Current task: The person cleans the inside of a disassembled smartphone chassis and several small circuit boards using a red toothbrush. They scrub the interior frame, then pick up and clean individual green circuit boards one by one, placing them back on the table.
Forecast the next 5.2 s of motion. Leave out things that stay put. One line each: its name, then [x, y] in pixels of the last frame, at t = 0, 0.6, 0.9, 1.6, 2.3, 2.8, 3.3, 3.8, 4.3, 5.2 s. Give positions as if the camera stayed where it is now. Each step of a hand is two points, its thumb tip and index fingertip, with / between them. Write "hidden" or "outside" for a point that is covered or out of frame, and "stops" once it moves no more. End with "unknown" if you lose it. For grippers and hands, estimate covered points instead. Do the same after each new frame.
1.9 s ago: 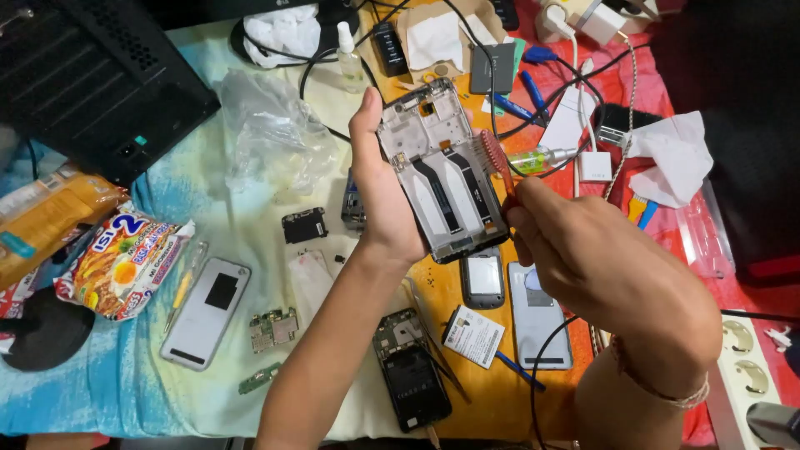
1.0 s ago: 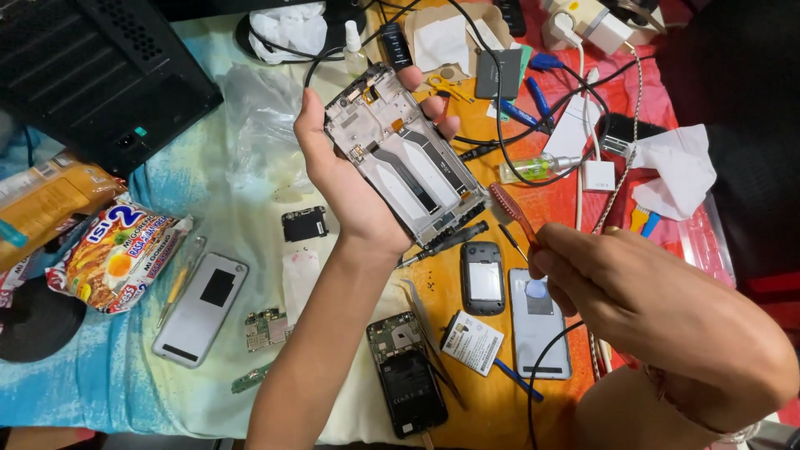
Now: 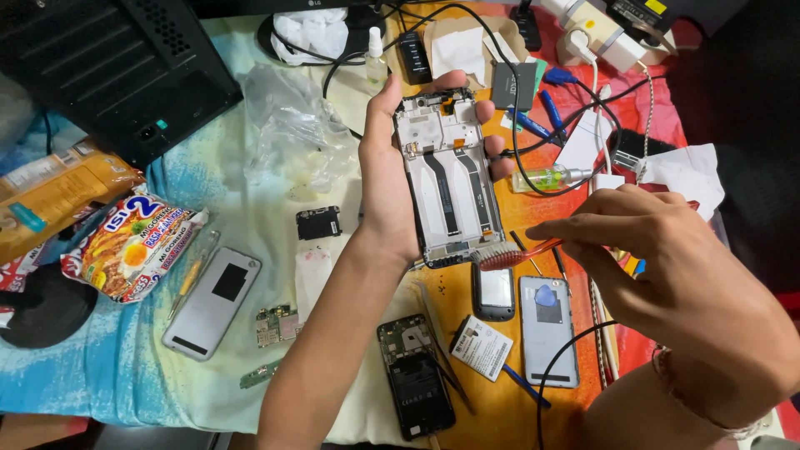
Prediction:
smartphone chassis with black ribbon cables: [450, 176] [436, 176] [423, 170] [463, 194] [483, 201] [508, 208] [499, 227] [484, 225] [474, 220] [464, 229]
red toothbrush: [531, 252] [504, 269] [491, 272] [506, 259] [498, 251] [550, 187] [569, 187] [571, 186] [580, 169] [580, 185]
left hand: [397, 78]/[461, 85] [360, 105]/[429, 78] [348, 115]/[397, 89] [403, 150]/[432, 133] [456, 191]/[483, 159] [503, 151]/[570, 137] [485, 130]/[586, 163] [498, 142]/[568, 155] [478, 102]/[559, 155] [469, 94]/[530, 164]
right hand: [565, 248]/[535, 238] [540, 278]/[515, 274] [512, 295]/[507, 304] [520, 288]/[513, 292] [511, 287]/[509, 290] [569, 201]/[548, 194] [598, 197]/[572, 189] [592, 198]/[563, 176] [604, 177]/[577, 154] [612, 190]/[591, 175]

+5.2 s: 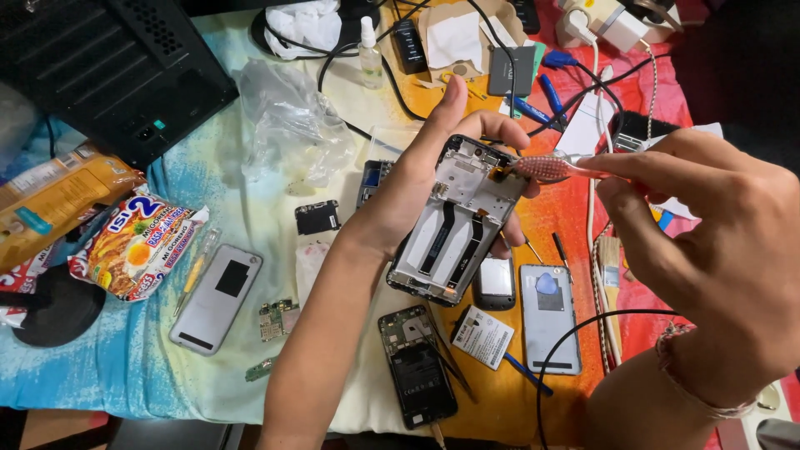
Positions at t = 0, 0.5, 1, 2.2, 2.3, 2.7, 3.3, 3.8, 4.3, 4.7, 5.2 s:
smartphone chassis with black ribbon cables: [458, 220] [462, 214] [469, 222] [454, 208] [453, 204] [444, 177] [452, 183] [460, 187] [458, 179] [419, 148] [458, 171]
red toothbrush: [578, 171] [582, 167] [592, 159] [558, 165] [559, 162] [528, 214] [532, 214] [541, 197] [520, 184] [504, 211] [521, 185]
left hand: [456, 81]/[524, 151] [463, 125]/[518, 148] [486, 133]/[524, 152] [473, 102]/[497, 116] [468, 96]/[495, 112] [429, 79]/[454, 86] [441, 86]/[459, 91] [457, 95]/[471, 95] [436, 78]/[457, 92] [351, 62]/[377, 75] [404, 67]/[440, 90]
right hand: [611, 175]/[589, 160] [611, 173]/[586, 156] [617, 179]/[612, 199] [565, 196]/[598, 228] [567, 194]/[608, 224] [542, 234]/[565, 258] [538, 231]/[543, 243] [542, 221]/[561, 221] [522, 205]/[525, 208] [513, 242]/[514, 236] [530, 214]/[528, 219]

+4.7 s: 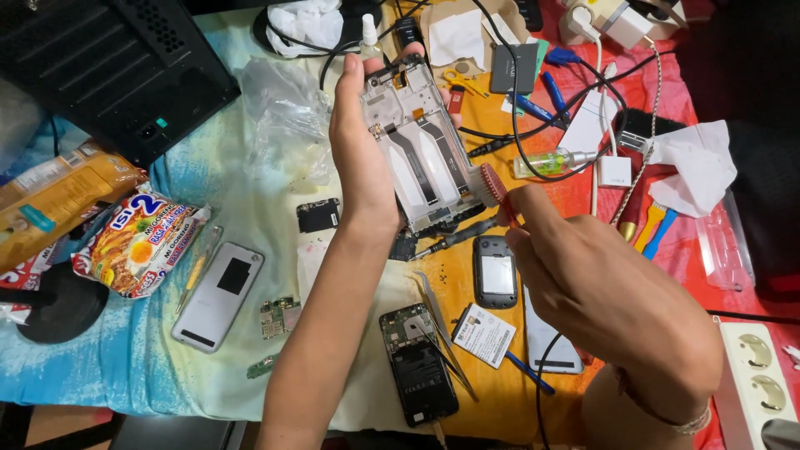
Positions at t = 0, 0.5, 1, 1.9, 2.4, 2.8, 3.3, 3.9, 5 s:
smartphone chassis with black ribbon cables: [421, 146] [461, 170] [463, 173] [437, 165] [440, 167] [446, 171] [412, 169] [443, 177] [458, 183]
red toothbrush: [508, 210] [524, 185] [529, 182] [532, 204] [509, 242] [500, 263] [485, 256] [484, 235] [492, 231]
left hand: [353, 60]/[380, 73] [407, 64]/[443, 88] [413, 66]/[446, 89] [379, 69]/[414, 87] [388, 75]/[410, 91] [384, 87]/[431, 77] [342, 112]/[381, 101] [407, 142]/[433, 127] [425, 172]/[435, 140]
right hand: [516, 242]/[517, 236] [533, 213]/[531, 219] [533, 211]/[544, 221] [569, 218]/[529, 205] [578, 261]/[484, 245] [547, 270]/[469, 252] [515, 274]/[496, 277] [503, 255]/[506, 263] [508, 252]/[507, 249]

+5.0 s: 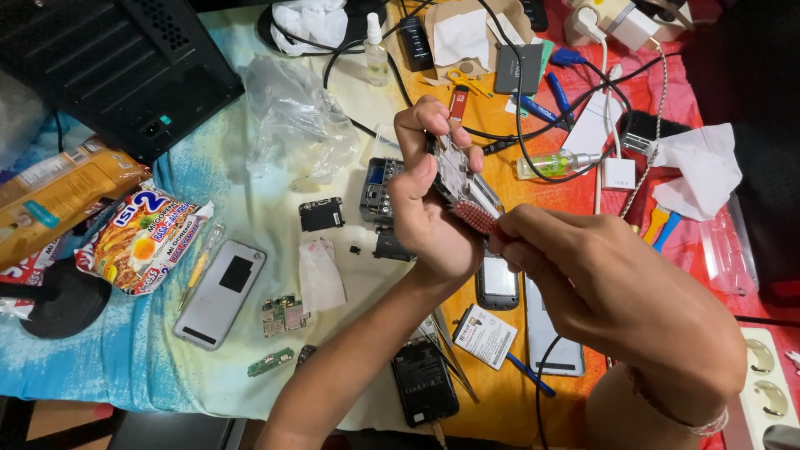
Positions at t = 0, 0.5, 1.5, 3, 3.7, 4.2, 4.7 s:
smartphone chassis with black ribbon cables: [461, 181] [495, 210] [546, 282] outside outside outside outside
red toothbrush: [495, 230] [516, 196] [598, 210] outside outside outside outside
left hand: [429, 170]/[439, 138] [466, 133]/[482, 131] [525, 155]/[587, 194] outside outside/[426, 429] [399, 448]/[465, 441] [349, 415]/[401, 422]
right hand: [511, 252]/[510, 248] [533, 216]/[512, 187] [604, 211]/[594, 193] outside outside outside outside

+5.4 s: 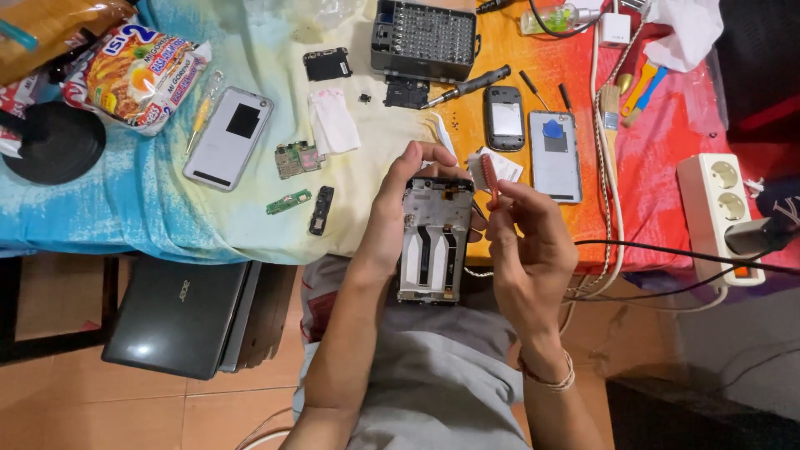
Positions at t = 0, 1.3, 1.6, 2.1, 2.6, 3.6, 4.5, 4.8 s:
smartphone chassis with black ribbon cables: [435, 240] [417, 183] [411, 172] [398, 170] [427, 183] [459, 192] [393, 179] [385, 186]
red toothbrush: [495, 191] [486, 203] [482, 220] [482, 255] [494, 262] [507, 234] [475, 225] [438, 254]
left hand: [409, 144]/[453, 161] [328, 155]/[428, 124] [346, 148]/[436, 124] [341, 137]/[421, 137] [372, 139]/[463, 165] [406, 155]/[415, 138] [334, 142]/[400, 121] [323, 154]/[396, 142]
right hand: [501, 210]/[503, 183] [482, 222]/[492, 199] [479, 240]/[490, 212] [482, 281]/[490, 254] [497, 285]/[500, 262] [508, 257]/[515, 243] [496, 231]/[479, 223] [459, 249]/[442, 244]

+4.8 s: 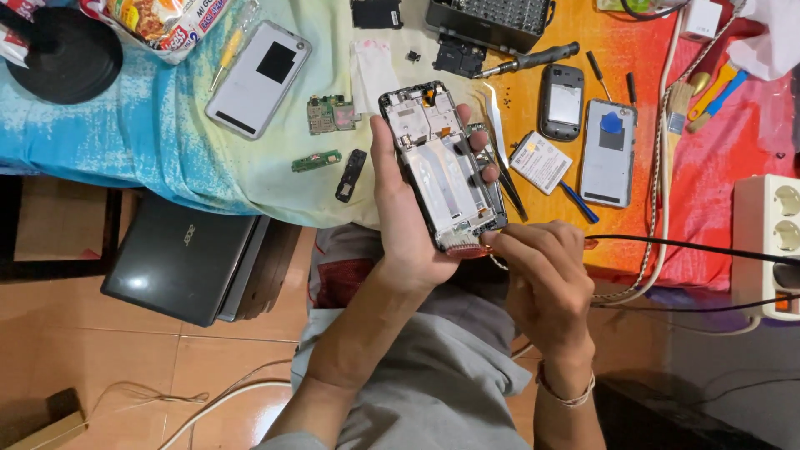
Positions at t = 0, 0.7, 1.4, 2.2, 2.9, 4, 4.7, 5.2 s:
smartphone chassis with black ribbon cables: [442, 166] [429, 166] [425, 167] [466, 187] [493, 201] [534, 215] [532, 207] [498, 191]
red toothbrush: [485, 249] [528, 237] [505, 250] [511, 257] [511, 259] [590, 233] [615, 205] [566, 220]
left hand: [378, 119]/[464, 117] [362, 131]/[452, 108] [382, 167]/[384, 119] [437, 208]/[436, 161] [473, 224]/[472, 189] [516, 253]/[544, 193] [488, 188]/[531, 168] [439, 145]/[548, 128]
right hand: [511, 248]/[491, 239] [556, 232]/[538, 229] [511, 251]/[513, 238] [522, 257]/[521, 249] [521, 256]/[521, 248] [609, 242]/[600, 229] [611, 216]/[619, 201] [570, 233]/[568, 217]

